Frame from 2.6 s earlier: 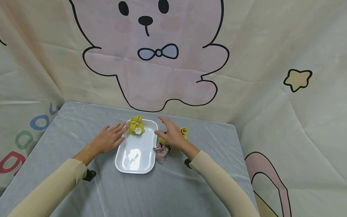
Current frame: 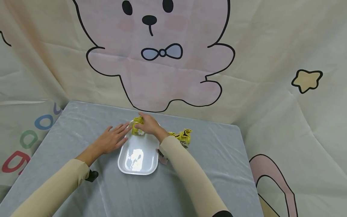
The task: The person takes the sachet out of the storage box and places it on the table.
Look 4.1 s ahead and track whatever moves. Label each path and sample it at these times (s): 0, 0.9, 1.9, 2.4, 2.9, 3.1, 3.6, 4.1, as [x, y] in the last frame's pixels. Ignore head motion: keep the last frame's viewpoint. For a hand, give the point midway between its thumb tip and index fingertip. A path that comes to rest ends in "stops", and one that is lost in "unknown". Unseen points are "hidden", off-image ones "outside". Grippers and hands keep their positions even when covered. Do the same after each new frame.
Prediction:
yellow sachet with white flower charm: [138, 127] [139, 129] [141, 128] [148, 125] [158, 121] [163, 122] [172, 122] [174, 126]
right hand: [138, 119] [141, 126] [143, 124] [151, 121] [162, 117] [167, 117] [176, 118] [178, 122]

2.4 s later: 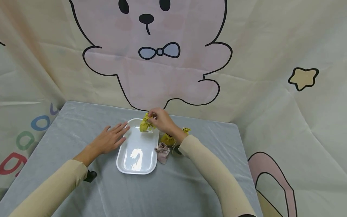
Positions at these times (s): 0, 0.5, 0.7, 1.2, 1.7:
yellow sachet with white flower charm: [146, 124] [157, 121] [161, 121] [170, 121] [172, 125]
right hand: [149, 120] [160, 117] [166, 116] [175, 117] [176, 121]

